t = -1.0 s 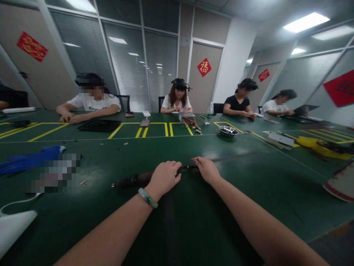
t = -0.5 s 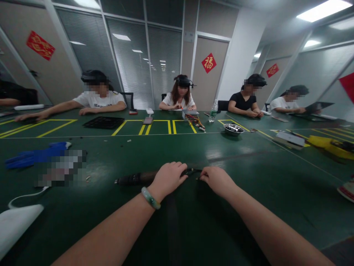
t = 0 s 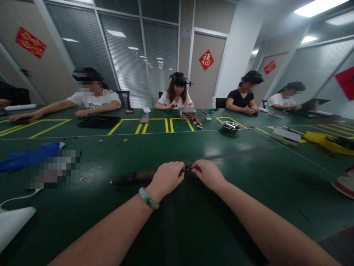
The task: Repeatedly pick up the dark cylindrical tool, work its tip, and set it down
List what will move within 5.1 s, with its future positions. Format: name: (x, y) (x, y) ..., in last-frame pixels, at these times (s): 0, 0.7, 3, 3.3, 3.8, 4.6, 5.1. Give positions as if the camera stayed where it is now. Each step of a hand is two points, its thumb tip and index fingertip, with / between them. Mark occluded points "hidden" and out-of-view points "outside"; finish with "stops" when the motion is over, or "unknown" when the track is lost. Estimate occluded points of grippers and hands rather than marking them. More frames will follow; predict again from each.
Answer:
dark corded electric screwdriver: (148, 176) (148, 175) (275, 160) stops
left hand: (184, 173)/(183, 172) (184, 172)/(183, 172) (183, 174)/(181, 162) (183, 181)/(187, 167) (181, 189)/(189, 169) (180, 189)/(189, 169) (186, 180)/(189, 166)
right hand: (193, 170)/(192, 170) (189, 171)/(190, 172) (261, 161)/(260, 157) (166, 179)/(161, 165) (163, 197)/(156, 174) (164, 199)/(156, 174) unknown

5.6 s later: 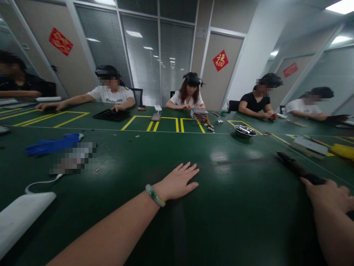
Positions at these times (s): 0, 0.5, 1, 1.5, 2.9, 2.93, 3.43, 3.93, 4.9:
dark corded electric screwdriver: (303, 171) (283, 168) (176, 168) (161, 170) (169, 168) (168, 168) (168, 169) (167, 169) (178, 166)
left hand: (198, 185)/(201, 170) (199, 185)/(201, 170) (194, 168)/(198, 155) (193, 173)/(194, 160) (194, 175)/(195, 173) (194, 175)/(195, 173) (195, 176)/(195, 174) (195, 176)/(195, 175) (193, 177)/(199, 165)
right hand: (302, 175)/(325, 179) (290, 175)/(302, 174) (195, 172)/(194, 162) (209, 182)/(212, 178) (203, 174)/(203, 173) (203, 174)/(203, 173) (202, 176)/(202, 174) (201, 175)/(200, 174) (214, 162)/(214, 163)

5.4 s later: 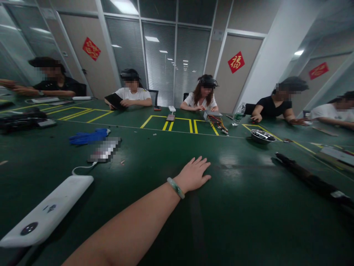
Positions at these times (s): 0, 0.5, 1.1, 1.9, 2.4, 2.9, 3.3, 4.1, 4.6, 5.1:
dark corded electric screwdriver: (250, 168) (307, 175) (307, 175) (307, 175) (304, 170) (273, 166) (194, 163) (184, 167) stops

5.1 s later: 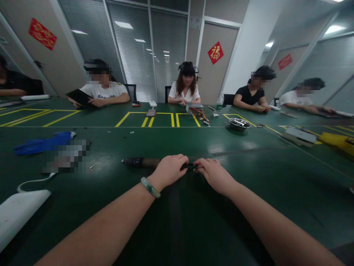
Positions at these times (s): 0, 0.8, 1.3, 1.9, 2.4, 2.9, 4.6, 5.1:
dark corded electric screwdriver: (156, 163) (154, 162) (153, 162) (153, 163) (153, 164) (155, 162) (252, 154) (252, 154)
right hand: (200, 168)/(196, 166) (195, 165)/(193, 164) (195, 167)/(193, 166) (193, 167)/(191, 166) (193, 165)/(190, 166) (196, 161)/(195, 162) (166, 195)/(160, 170) (171, 193)/(162, 170)

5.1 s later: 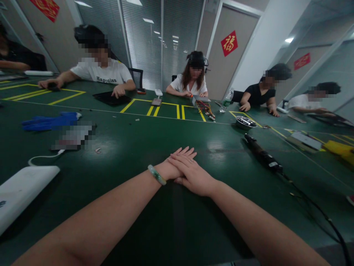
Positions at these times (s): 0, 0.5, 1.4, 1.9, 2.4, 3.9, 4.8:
dark corded electric screwdriver: (262, 154) (237, 151) (200, 147) (183, 156) (172, 157) (166, 159) (165, 159)
left hand: (192, 173)/(199, 155) (197, 167)/(198, 153) (202, 172)/(209, 149) (199, 168)/(204, 157) (188, 167)/(190, 159) (198, 164)/(197, 162) (198, 165)/(198, 163)

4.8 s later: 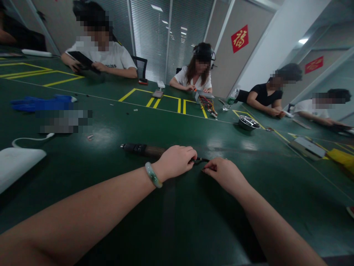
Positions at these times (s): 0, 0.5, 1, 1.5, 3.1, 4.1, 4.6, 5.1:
dark corded electric screwdriver: (158, 152) (158, 152) (157, 151) (158, 151) (157, 152) (248, 165) (292, 171) (292, 171)
left hand: (195, 162)/(195, 160) (195, 162)/(194, 160) (195, 162)/(193, 160) (194, 162)/(193, 160) (194, 163)/(195, 156) (194, 165)/(193, 148) (194, 165)/(193, 148) (188, 170)/(194, 151)
right hand: (206, 169)/(206, 170) (201, 163)/(199, 162) (200, 162)/(198, 161) (200, 165)/(198, 160) (201, 159)/(198, 161) unknown

